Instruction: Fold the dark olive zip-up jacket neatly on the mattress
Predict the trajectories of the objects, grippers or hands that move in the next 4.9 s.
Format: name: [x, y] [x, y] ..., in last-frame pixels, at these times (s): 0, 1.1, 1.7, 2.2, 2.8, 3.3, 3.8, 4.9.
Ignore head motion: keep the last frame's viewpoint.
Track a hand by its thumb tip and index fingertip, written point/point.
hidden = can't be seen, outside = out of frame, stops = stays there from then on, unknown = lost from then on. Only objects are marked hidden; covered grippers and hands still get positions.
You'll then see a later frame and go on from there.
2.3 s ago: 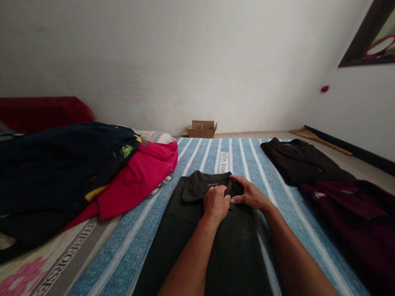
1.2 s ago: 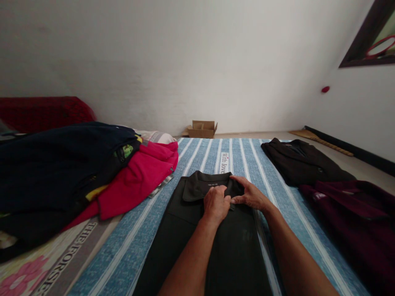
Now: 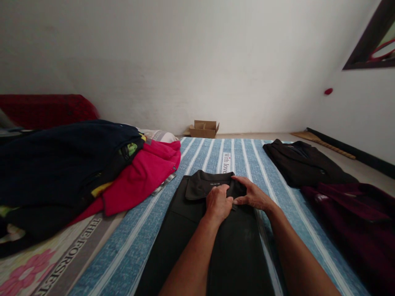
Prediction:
left hand: [230, 198]/[228, 186] [230, 198]/[228, 186] [230, 194]/[229, 184] stops

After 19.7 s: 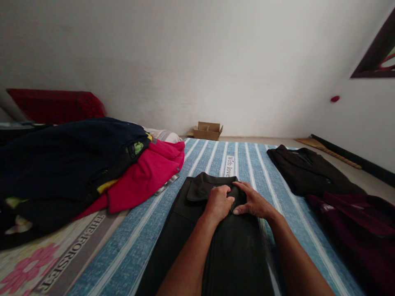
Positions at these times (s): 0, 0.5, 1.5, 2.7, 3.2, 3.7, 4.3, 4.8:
dark olive zip-up jacket: [217, 241] [217, 241] [218, 242] [213, 254] stops
left hand: [232, 199]/[233, 191] [231, 198]/[232, 190] [232, 197]/[233, 190] [213, 201]/[206, 193] [207, 206]/[202, 194] [211, 218]/[214, 207] [212, 216]/[215, 217] [216, 217]/[213, 213]
right hand: [233, 213]/[232, 183] [233, 213]/[232, 183] [233, 213]/[232, 183] [225, 238]/[232, 206] [225, 236]/[232, 208] unknown

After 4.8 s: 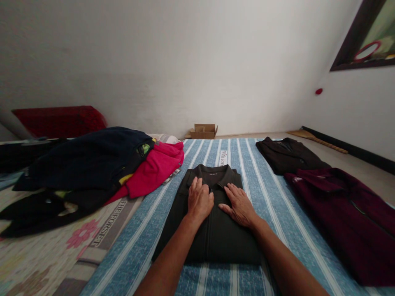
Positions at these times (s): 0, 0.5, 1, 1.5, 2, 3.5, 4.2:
left hand: [211, 194]/[209, 192] [211, 193]/[209, 190] [217, 186]/[216, 175] [220, 187]/[222, 178] [220, 188]/[221, 181] [217, 192]/[221, 184] [217, 193]/[221, 184]

